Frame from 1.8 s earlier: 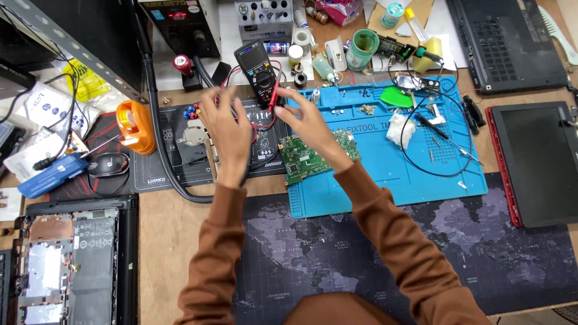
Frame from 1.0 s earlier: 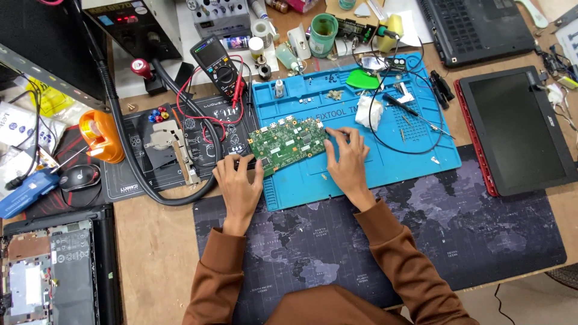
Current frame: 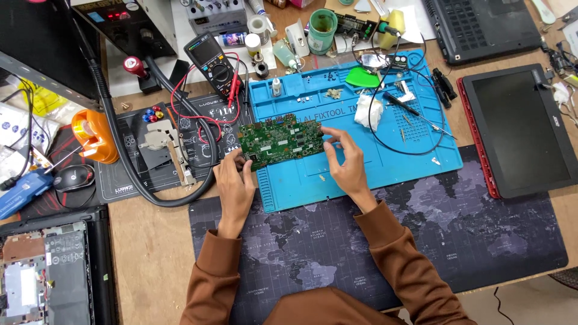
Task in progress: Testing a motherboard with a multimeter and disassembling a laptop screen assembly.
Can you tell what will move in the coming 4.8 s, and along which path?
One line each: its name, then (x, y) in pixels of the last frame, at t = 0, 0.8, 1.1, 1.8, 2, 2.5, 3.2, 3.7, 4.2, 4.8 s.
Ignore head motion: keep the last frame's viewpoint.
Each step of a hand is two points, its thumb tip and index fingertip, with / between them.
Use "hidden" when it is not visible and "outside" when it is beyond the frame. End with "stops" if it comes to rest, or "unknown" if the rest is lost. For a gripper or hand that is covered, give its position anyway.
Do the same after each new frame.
green motherboard: (281, 142) (281, 159) (291, 160) (280, 160) (280, 159) (284, 158) (286, 155) (286, 155) (286, 157) (280, 153)
left hand: (248, 160)/(242, 151) (268, 172)/(281, 159) (266, 162)/(277, 164) (247, 165)/(243, 150) (249, 162)/(244, 149) (247, 161)/(243, 150) (274, 158)/(266, 143) (264, 155)/(262, 142) (263, 156)/(263, 145) (251, 156)/(252, 144)
right hand: (329, 142)/(322, 127) (271, 198)/(265, 198) (264, 185)/(262, 179) (298, 177)/(300, 159) (300, 177)/(302, 162) (343, 144)/(323, 129) (335, 138)/(321, 131) (334, 141)/(320, 133) (330, 145)/(316, 134) (311, 140)/(312, 119)

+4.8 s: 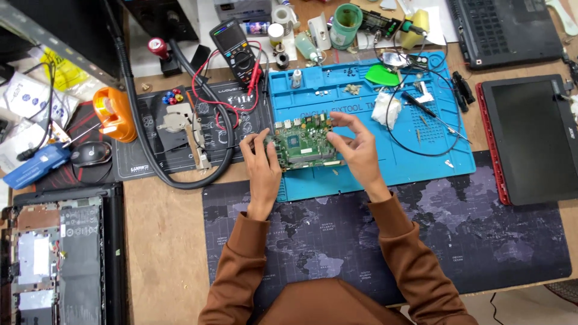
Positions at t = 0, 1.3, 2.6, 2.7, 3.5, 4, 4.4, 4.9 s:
green motherboard: (296, 144) (217, 129) (200, 137) stops
dark-handled screwdriver: (424, 108) (424, 108) (424, 108) (424, 108) (424, 108) (433, 96) (370, 59) outside
left hand: (268, 144)/(269, 132) (234, 148)/(229, 136) (253, 141)/(247, 126) (255, 141)/(253, 128) (353, 148)/(364, 143) (330, 119)/(340, 114) (285, 97)/(291, 91) (285, 98)/(289, 93)
right hand: (329, 132)/(332, 111) (253, 117)/(256, 100) (293, 125)/(288, 123) (295, 132)/(292, 130) (425, 119)/(430, 103) (438, 99)/(438, 94) (360, 66)/(358, 58) outside

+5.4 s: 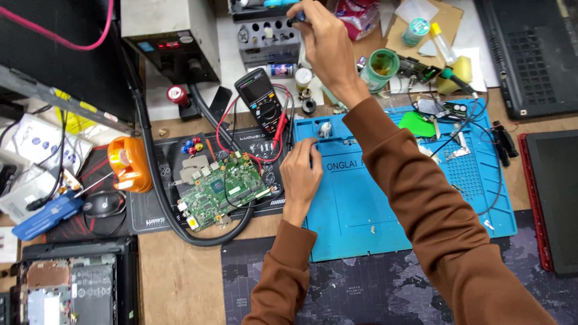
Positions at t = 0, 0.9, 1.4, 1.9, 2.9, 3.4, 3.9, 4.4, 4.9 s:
laptop screen assembly: (555, 200) (555, 200) (555, 200) (572, 193) outside (435, 199) (346, 205) (334, 199) (318, 172)
left hand: (312, 147)/(318, 142) (317, 148)/(322, 143) (381, 176)/(390, 174) (564, 215)/(544, 211) outside (457, 212)/(466, 180) (370, 217)/(386, 197) (365, 213)/(352, 197) (340, 160)/(316, 147)
right hand: (298, 22)/(291, 17) (342, 126)/(355, 131) (468, 172)/(470, 176) outside outside (403, 249)/(409, 223) (351, 266)/(346, 225) (490, 197)/(473, 188) (305, 75)/(307, 65)

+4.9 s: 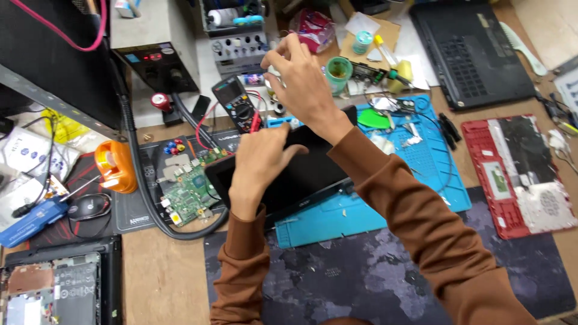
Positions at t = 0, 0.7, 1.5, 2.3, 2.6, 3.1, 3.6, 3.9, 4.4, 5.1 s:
laptop screen assembly: (289, 165) (285, 167) (296, 175) (300, 202) (299, 203) (301, 208) (301, 206) (301, 208) (301, 207) (295, 206)
long black pry tool: hidden hidden (449, 68) (402, 187) (425, 177) (474, 164) (464, 168) (448, 142) (442, 138) (412, 159)
left hand: (305, 149)/(283, 139) (302, 146)/(279, 138) (316, 166)/(292, 162) (371, 181)/(356, 164) (381, 176)/(370, 160) (385, 179)/(373, 171) (389, 178)/(375, 174) (391, 179)/(376, 175) (386, 177)/(373, 171) (341, 188)/(331, 182)
right hand: (266, 76)/(267, 67) (253, 46)/(252, 51) (440, 62)/(449, 64) (406, 178)/(421, 160) (427, 171)/(423, 164) (443, 163)/(440, 162) (434, 164)/(433, 164) (423, 154)/(422, 151) (420, 147)/(417, 145) (400, 165)/(391, 168)

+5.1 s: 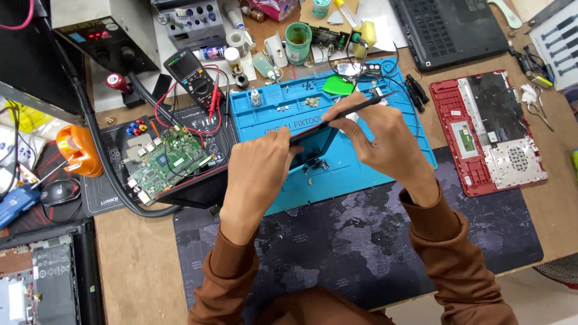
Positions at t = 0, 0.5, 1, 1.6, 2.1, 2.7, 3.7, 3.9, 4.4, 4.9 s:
laptop screen assembly: (248, 172) (255, 166) (256, 166) (254, 167) (264, 168) (264, 164) (264, 164) (261, 164) stops
long black pry tool: (348, 112) (284, 114) (270, 133) (262, 101) (217, 141) (164, 172) (167, 169) (159, 140) (157, 143) (155, 136)
left hand: (293, 151)/(282, 145) (257, 170)/(245, 164) (250, 170)/(235, 169) (249, 169)/(235, 169) (205, 195)/(195, 190) (202, 186)/(195, 189) (198, 186)/(196, 191) (195, 186)/(195, 191) (194, 186)/(192, 191) (191, 183)/(191, 187)
right hand: (337, 119)/(328, 123) (268, 137)/(259, 135) (264, 141)/(251, 146) (257, 127)/(245, 127) (205, 171)/(195, 168) (165, 189)/(157, 187) (163, 185)/(162, 190) (165, 173)/(159, 170) (161, 175)/(147, 167) (157, 173)/(153, 169)

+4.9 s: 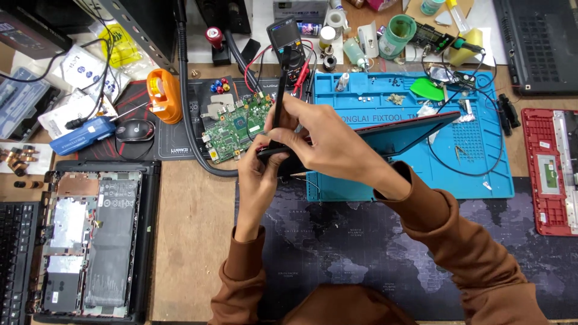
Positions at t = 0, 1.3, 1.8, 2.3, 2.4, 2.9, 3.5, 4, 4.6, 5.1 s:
laptop screen assembly: (359, 144) (358, 141) (362, 137) (358, 137) (357, 137) (355, 137) (355, 137) (351, 136) (396, 123) (339, 154)
long black pry tool: (281, 93) (488, 111) (482, 110) (475, 108) (471, 108) (469, 108) (446, 113) (422, 121) (458, 106) (462, 104)
left hand: (283, 149)/(283, 153) (425, 118)/(458, 108) (423, 117)/(453, 106) (415, 118)/(446, 112) (414, 121)/(444, 114) (412, 121)/(446, 113) (413, 119)/(445, 112) (406, 115)/(444, 105) (427, 75)/(447, 64) (304, 92)/(296, 78)
right hand: (272, 130)/(268, 125) (455, 112)/(459, 110) (451, 112)/(455, 109) (444, 112)/(449, 109) (442, 113)/(445, 111) (440, 117)/(442, 114) (420, 126)/(421, 122) (401, 143)/(401, 140) (434, 119)/(433, 114) (440, 109)/(437, 105)

